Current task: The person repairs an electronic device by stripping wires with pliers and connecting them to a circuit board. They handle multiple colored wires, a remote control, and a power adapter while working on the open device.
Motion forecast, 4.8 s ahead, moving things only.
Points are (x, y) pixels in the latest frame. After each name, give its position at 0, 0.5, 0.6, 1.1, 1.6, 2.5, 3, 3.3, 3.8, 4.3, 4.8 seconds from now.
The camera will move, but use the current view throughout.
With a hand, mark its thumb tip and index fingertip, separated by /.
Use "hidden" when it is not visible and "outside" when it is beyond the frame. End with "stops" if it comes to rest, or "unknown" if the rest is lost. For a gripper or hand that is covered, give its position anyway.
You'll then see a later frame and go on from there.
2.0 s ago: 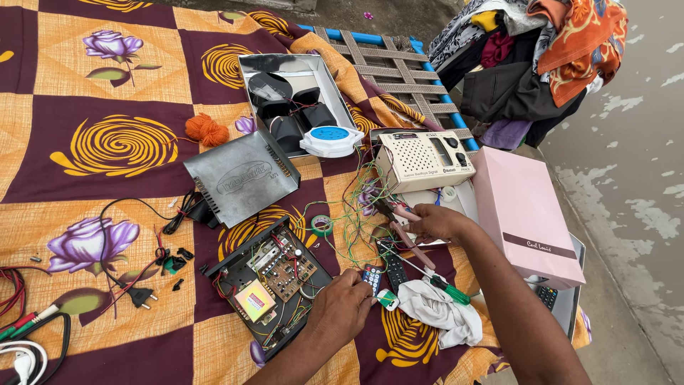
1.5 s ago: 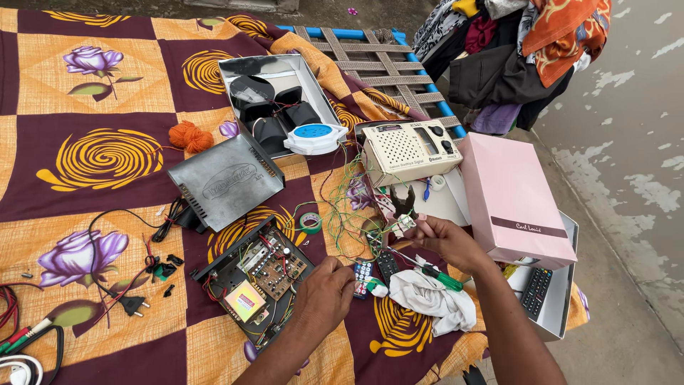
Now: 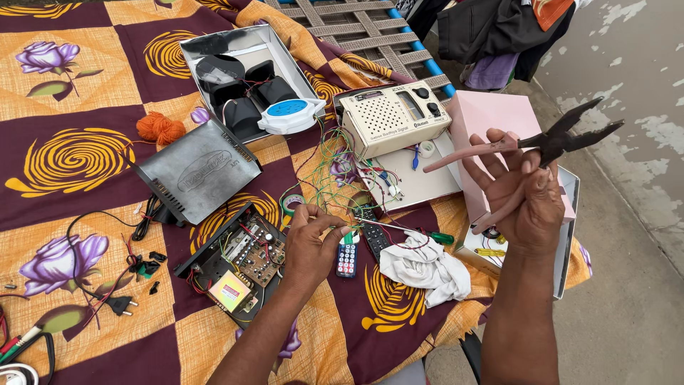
pink-handled pliers: (531, 150) (385, 259) (382, 255) (380, 263) (355, 216) (337, 196) (340, 196) (354, 204) (342, 211) stops
white battery pack with green tape: (349, 235) hidden hidden hidden (344, 228) (334, 228) (331, 235) (323, 237) (337, 233) stops
twisted green and yellow wire: (333, 217) (345, 232) (343, 230) (346, 235) (337, 228) (323, 231) (316, 237) (310, 238) (315, 241) stops
left hand: (347, 230)/(343, 225) (333, 224)/(330, 225) (340, 230)/(340, 228) (338, 234)/(338, 232) (332, 221)/(339, 225) (319, 238)/(322, 236) (308, 235)/(312, 243) (302, 234)/(308, 241) (306, 244)/(306, 242) stops
right hand: (537, 175)/(520, 172) (397, 293)/(378, 264) (403, 285)/(382, 270) (378, 301)/(377, 281) (348, 246)/(347, 227) (340, 228)/(341, 219) (344, 227)/(339, 209) (351, 239)/(350, 223) (340, 242)/(343, 222) stops

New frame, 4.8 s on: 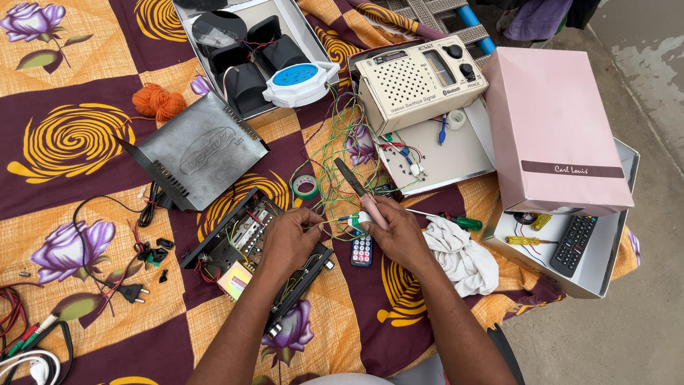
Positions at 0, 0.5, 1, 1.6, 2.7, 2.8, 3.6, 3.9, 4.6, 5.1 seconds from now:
pink-handled pliers: (363, 196) (373, 190) (400, 242) (368, 263) (373, 258) stops
white battery pack with green tape: (359, 220) (368, 217) (373, 216) (378, 213) stops
twisted green and yellow wire: (332, 221) (341, 219) (342, 212) (351, 213) (355, 213) (355, 212) (352, 211) stops
left hand: (321, 228)/(319, 224) (328, 225)/(325, 223) (332, 218)/(330, 216) (346, 219)/(343, 217) (350, 219)/(349, 217) (347, 218)/(348, 215) (346, 219)/(345, 209) (343, 217)/(342, 218) (348, 217)/(339, 195) (348, 222)/(328, 181)
right hand: (362, 225)/(364, 205) (371, 221)/(374, 200) (409, 282)/(401, 264) (385, 312)/(365, 268) (386, 304)/(367, 262) (386, 305)/(366, 265) (382, 297)/(368, 272) (385, 302)/(368, 280) stops

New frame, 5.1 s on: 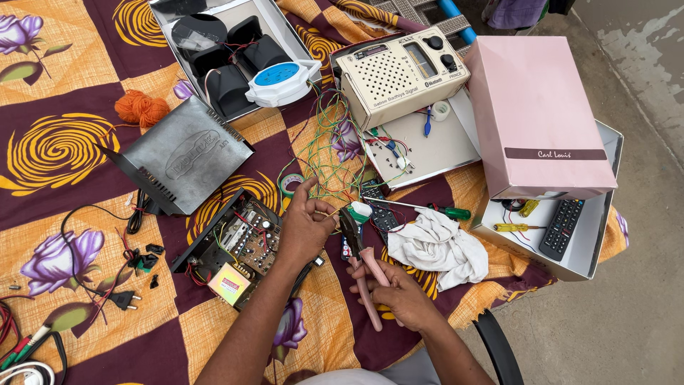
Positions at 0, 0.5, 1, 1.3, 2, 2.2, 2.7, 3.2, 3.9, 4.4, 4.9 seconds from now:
left hand: (336, 220)/(315, 180) (332, 218)/(307, 175) (334, 221)/(315, 177) (337, 219)/(321, 187) stops
right hand: (374, 296)/(356, 275) (375, 292)/(358, 277) (377, 290)/(359, 275) (388, 290)/(361, 267) (378, 284)/(364, 271) (377, 286)/(359, 270) (377, 284)/(360, 270) (376, 289)/(355, 271) stops

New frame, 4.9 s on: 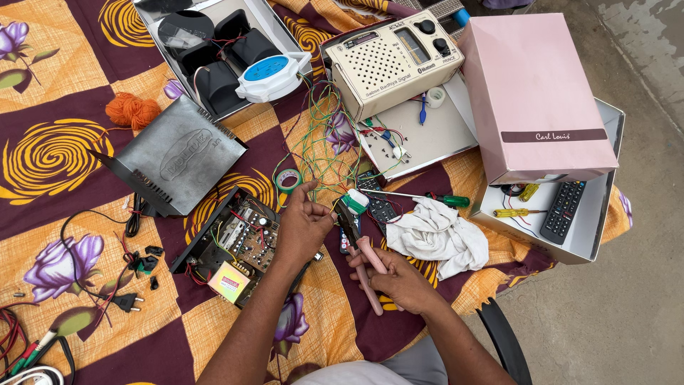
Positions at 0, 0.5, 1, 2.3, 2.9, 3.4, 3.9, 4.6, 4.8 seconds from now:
left hand: (334, 216)/(314, 184) (333, 214)/(316, 186) (336, 214)/(321, 192) (328, 217)/(331, 214) (330, 220)/(330, 218) (331, 220)/(330, 218) (329, 225)/(326, 216) (324, 206)/(324, 203) (321, 207)/(322, 201)
right hand: (374, 283)/(354, 266) (366, 279)/(360, 249) (358, 274)/(353, 266) (375, 286)/(351, 255) (370, 279)/(355, 267) stops

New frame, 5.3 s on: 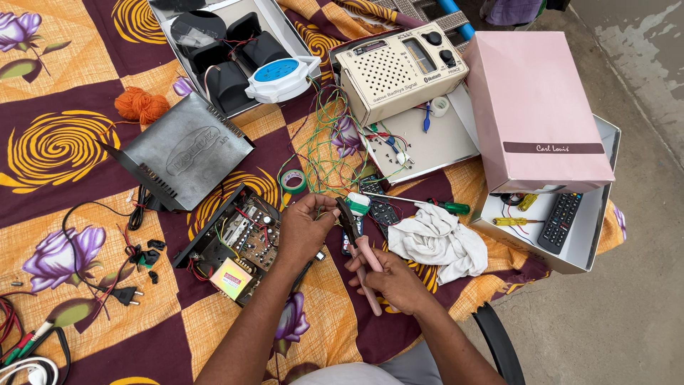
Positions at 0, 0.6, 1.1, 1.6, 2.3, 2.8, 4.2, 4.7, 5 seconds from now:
pink-handled pliers: (359, 243) (359, 242) (359, 242) (360, 237) (360, 242) (361, 241) (363, 183) (367, 158) (340, 156)
white battery pack with green tape: (358, 203) (358, 203) (358, 203) (358, 203) (358, 203) (358, 203) (336, 205) stops
twisted green and yellow wire: (332, 207) (330, 204) (330, 205) (331, 205) (333, 207) (332, 206) (343, 208) (332, 170) (307, 170)
left hand: (338, 212)/(336, 206) (336, 212)/(328, 200) (336, 214)/(326, 202) (338, 212)/(327, 203) (338, 209)/(325, 202) (338, 210)/(325, 202) (343, 211)/(325, 165) (325, 170)/(325, 165) (284, 157)/(284, 152)
right hand: (366, 279)/(353, 267) (367, 279)/(353, 267) (359, 275)/(360, 254) (356, 270)/(362, 251) (368, 277)/(352, 261) (365, 276)/(362, 268) (349, 212)/(348, 190) (345, 194)/(345, 164) (333, 180)/(335, 166)

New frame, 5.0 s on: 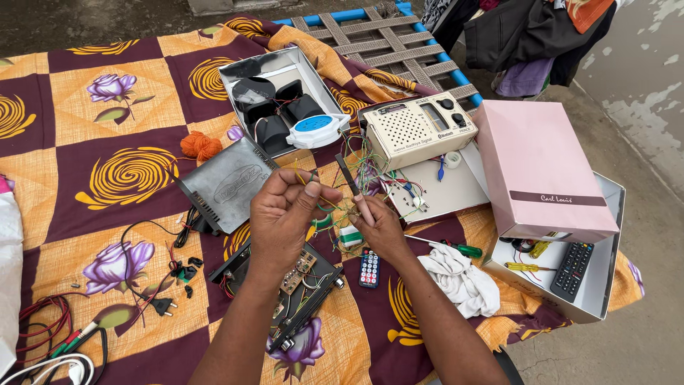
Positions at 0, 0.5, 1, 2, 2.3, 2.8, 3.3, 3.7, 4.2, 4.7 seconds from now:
pink-handled pliers: (357, 196) (374, 201) (345, 223) (337, 231) (339, 226) (339, 222) (333, 223) (336, 215) (347, 236) (340, 232)
white battery pack with green tape: (349, 236) (348, 238) (336, 237) (336, 238) (337, 237) (335, 232) (333, 232) (332, 231) (345, 222) (346, 222)
twisted green and yellow wire: (329, 202) (252, 240) (240, 245) (249, 235) (254, 235) (246, 228) (244, 230) (241, 232) (309, 197) (312, 203)
left hand: (313, 184)/(314, 181) (134, 253)/(129, 255) (137, 241)/(136, 245) (171, 209)/(157, 203) (171, 219)/(127, 213) (331, 244)/(328, 239) (325, 238)/(326, 237) (319, 230)/(317, 231) (302, 195)/(304, 197) (309, 201)/(309, 202)
right hand: (350, 217)/(353, 204) (368, 224)/(370, 211) (340, 243)/(344, 238) (338, 250)/(337, 239) (336, 245)/(338, 237) (334, 239)/(335, 233) (333, 240)/(332, 224) (339, 239)/(335, 222) (367, 266)/(342, 249) (358, 262)/(333, 244)

